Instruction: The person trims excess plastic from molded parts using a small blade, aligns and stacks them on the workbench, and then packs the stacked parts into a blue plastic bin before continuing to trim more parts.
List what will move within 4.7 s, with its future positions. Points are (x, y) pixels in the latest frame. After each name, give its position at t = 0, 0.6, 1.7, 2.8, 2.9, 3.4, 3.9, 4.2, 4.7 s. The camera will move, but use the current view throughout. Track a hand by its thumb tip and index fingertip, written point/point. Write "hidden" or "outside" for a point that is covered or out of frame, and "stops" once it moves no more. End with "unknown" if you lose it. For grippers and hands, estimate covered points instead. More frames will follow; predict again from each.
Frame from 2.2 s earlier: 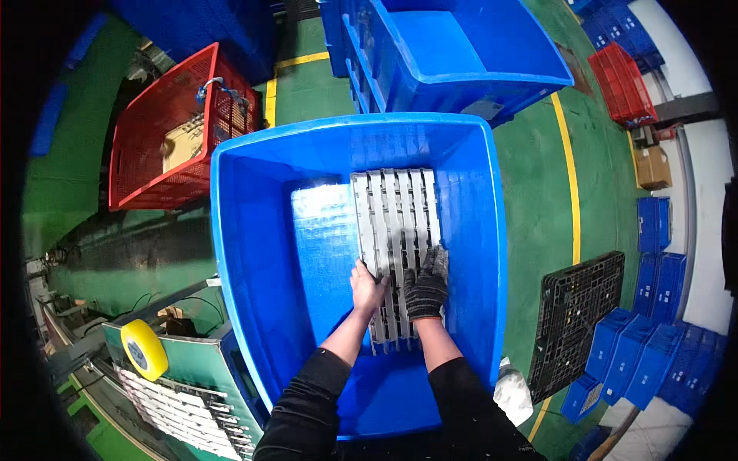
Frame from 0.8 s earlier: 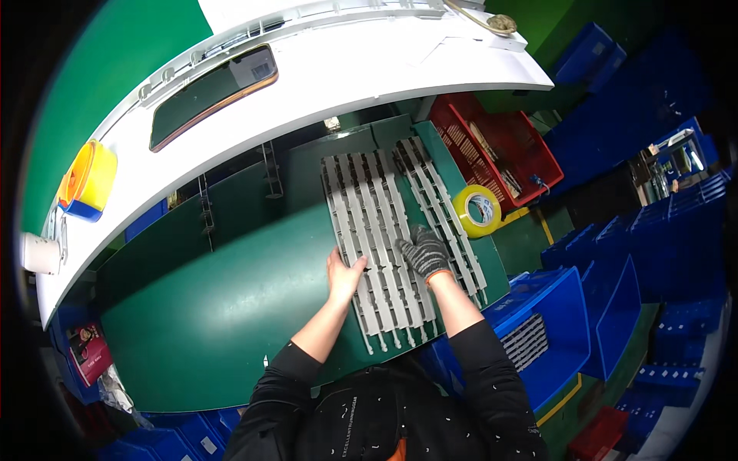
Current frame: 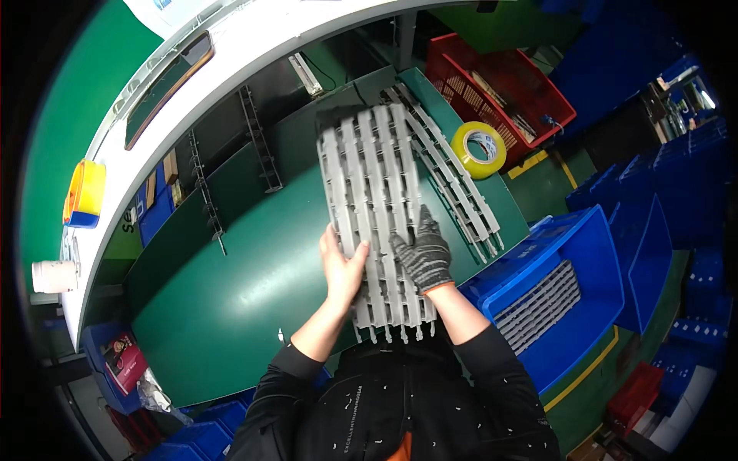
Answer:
stack of gray molded strips: (375, 219) (554, 294) (517, 266) (527, 289) stops
small metal trimming knife: (280, 337) (280, 337) (280, 337) (280, 337) (280, 337) (292, 357) (289, 324) (368, 305) (490, 333)
gray finned plastic strip: (208, 194) (208, 194) (208, 194) (208, 194) (208, 194) (208, 194) (212, 190) (220, 205) (220, 205)
left hand: (363, 244)/(331, 225) (548, 291)/(554, 259) (507, 262)/(506, 244) outside outside (244, 263)/(241, 244) (247, 240)/(236, 227) (257, 225)/(244, 217) (373, 225)/(355, 198)
right hand: (394, 239)/(427, 209) (546, 307)/(550, 314) (523, 284)/(524, 285) (516, 298)/(516, 295) (541, 297)/(542, 293) (290, 340)/(279, 335) (303, 318)/(304, 316) (382, 332)/(377, 326) (461, 322)/(458, 318)

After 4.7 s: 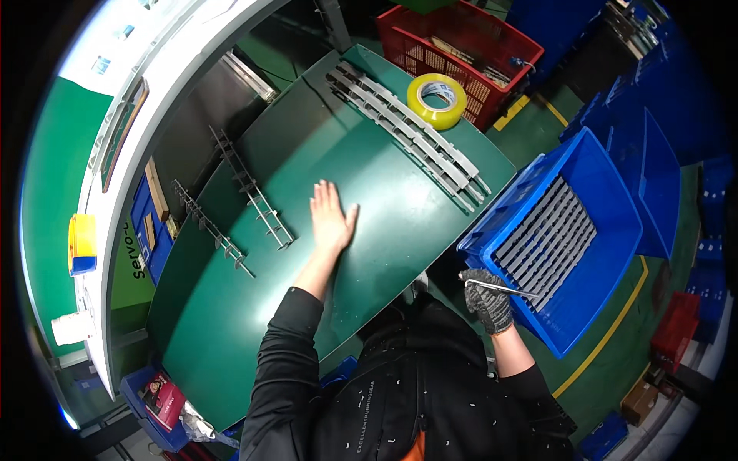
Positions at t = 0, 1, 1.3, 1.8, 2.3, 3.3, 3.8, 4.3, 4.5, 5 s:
small metal trimming knife: (498, 287) (464, 322) (427, 339) (418, 342) (317, 402) (282, 392) (370, 297) (338, 300) (333, 304) (277, 299)
gray finned plastic strip: (212, 228) (212, 228) (212, 228) (212, 228) (212, 228) (208, 228) (220, 220) (262, 289) (276, 290) (260, 308)
gray finned plastic strip: (250, 188) (250, 188) (250, 188) (250, 188) (250, 188) (250, 188) (225, 194) (207, 342) stops
left hand: (354, 205)/(329, 183) (393, 283)/(381, 257) (381, 297)/(369, 272) (362, 303)/(351, 285) (229, 261)/(231, 264) (236, 243)/(230, 240) (297, 234)/(283, 217) (311, 326)/(307, 326) (288, 301)/(273, 304) (284, 343)/(276, 330)
right hand: (465, 282)/(461, 278) (462, 291)/(455, 280) (452, 317)/(444, 309) (424, 332)/(410, 306) (329, 402)/(313, 379) (303, 403)/(297, 397) (380, 287)/(375, 290) (358, 297)/(356, 298) (359, 287)/(358, 294) (310, 290)/(308, 286)

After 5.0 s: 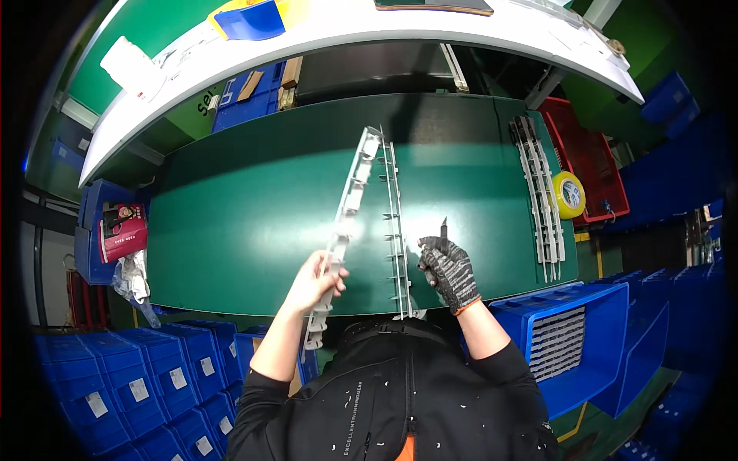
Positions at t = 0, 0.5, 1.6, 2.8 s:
small metal trimming knife: (443, 236) (432, 221) (396, 266) (388, 282)
gray finned plastic strip: (344, 230) (373, 284) (358, 285) (360, 279)
left hand: (335, 277)/(337, 261) (336, 289)/(358, 276) (355, 297)/(366, 292) (351, 286)/(372, 285)
right hand: (425, 250)/(420, 246) (406, 232)/(401, 232) (407, 272)/(404, 270) (398, 290)/(404, 284)

